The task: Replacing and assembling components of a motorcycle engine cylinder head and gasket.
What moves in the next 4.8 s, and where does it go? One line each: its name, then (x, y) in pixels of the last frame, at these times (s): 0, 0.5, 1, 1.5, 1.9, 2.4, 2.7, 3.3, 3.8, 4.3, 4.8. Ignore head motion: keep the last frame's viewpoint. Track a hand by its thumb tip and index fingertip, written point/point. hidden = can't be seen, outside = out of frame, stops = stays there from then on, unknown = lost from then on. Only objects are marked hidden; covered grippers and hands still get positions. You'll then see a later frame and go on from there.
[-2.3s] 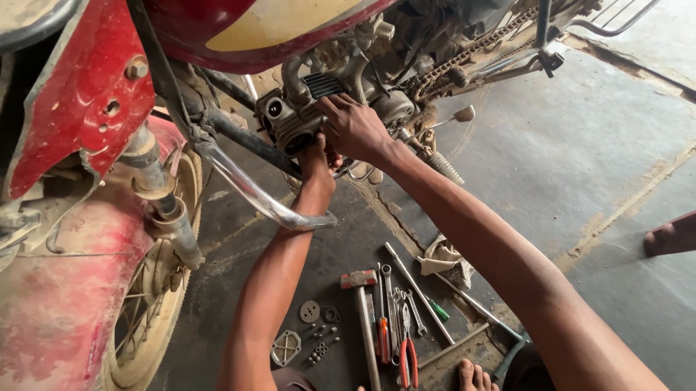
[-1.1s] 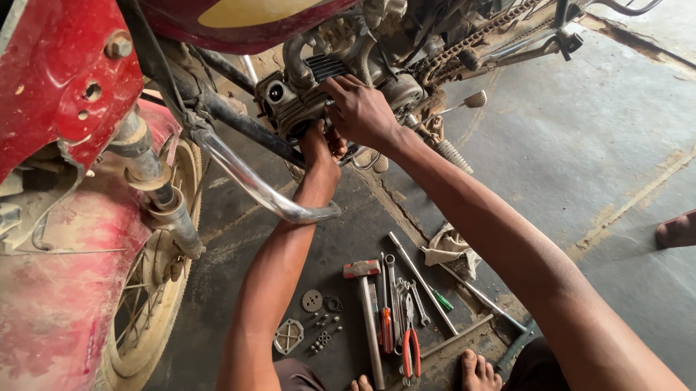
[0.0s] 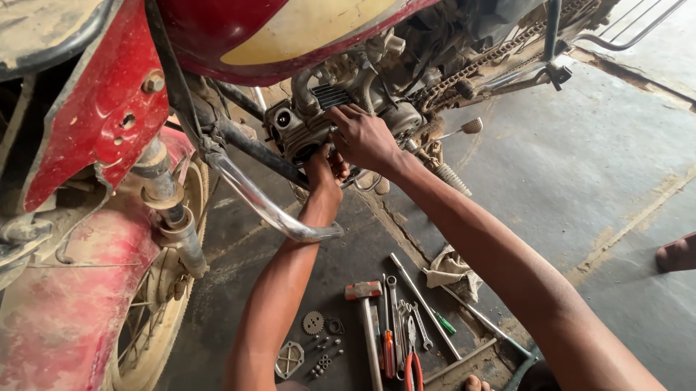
small steel bolt: hidden hidden hidden hidden hidden (333, 189) (338, 212) hidden hidden hidden hidden
left hand: (325, 142)/(334, 152) (325, 143)/(335, 150) (324, 142)/(334, 153) (324, 144)/(333, 152) (320, 147)/(329, 153) (331, 185)/(337, 193) (345, 201)/(350, 207) (357, 189)/(355, 195) (367, 193)/(361, 201) (354, 188)/(350, 197) (360, 184)/(357, 190)
right hand: (334, 134)/(329, 113) (334, 135)/(327, 112) (333, 134)/(328, 115) (332, 132)/(328, 113) (332, 131)/(329, 114) (344, 183)/(336, 170) (352, 211)/(348, 202) (364, 301)/(356, 305) (367, 320)/(357, 309) (364, 330)/(357, 328) (359, 338)/(355, 328)

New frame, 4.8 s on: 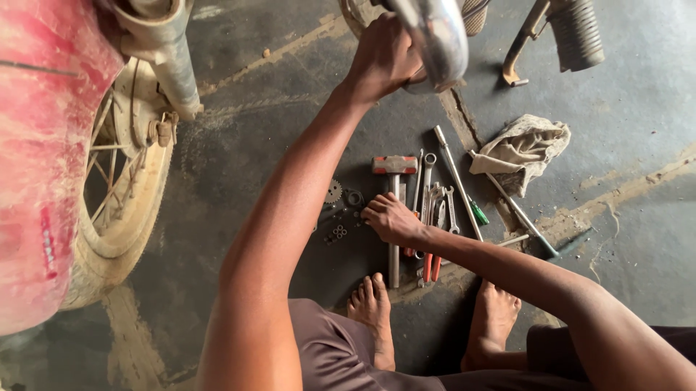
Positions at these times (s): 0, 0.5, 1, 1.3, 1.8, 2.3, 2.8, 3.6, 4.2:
left hand: (423, 36)/(418, 46) (433, 43)/(422, 33) (428, 32)/(419, 38) (381, 32)/(373, 25) outside outside outside outside outside
right hand: (368, 222)/(365, 212) (377, 220)/(366, 208) (425, 194)/(422, 184) (459, 56)/(458, 40) outside outside outside outside outside

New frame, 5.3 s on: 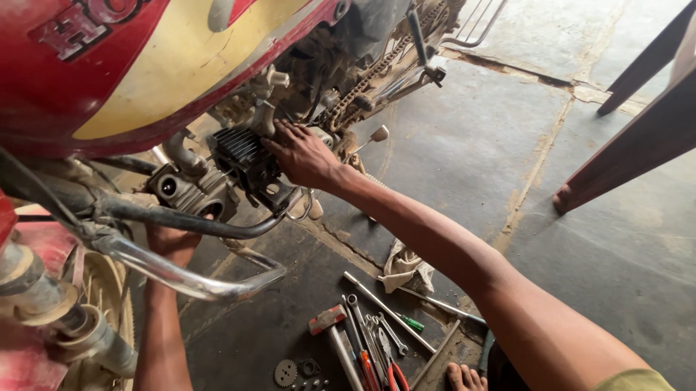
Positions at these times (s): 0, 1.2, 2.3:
grey metal cylinder head: (194, 192) (193, 194) (169, 199)
left hand: (211, 223)/(187, 209) (211, 220)/(172, 202) (191, 225)/(153, 208)
right hand: (279, 159)/(263, 137) (268, 157)/(259, 126) (188, 175)/(178, 155)

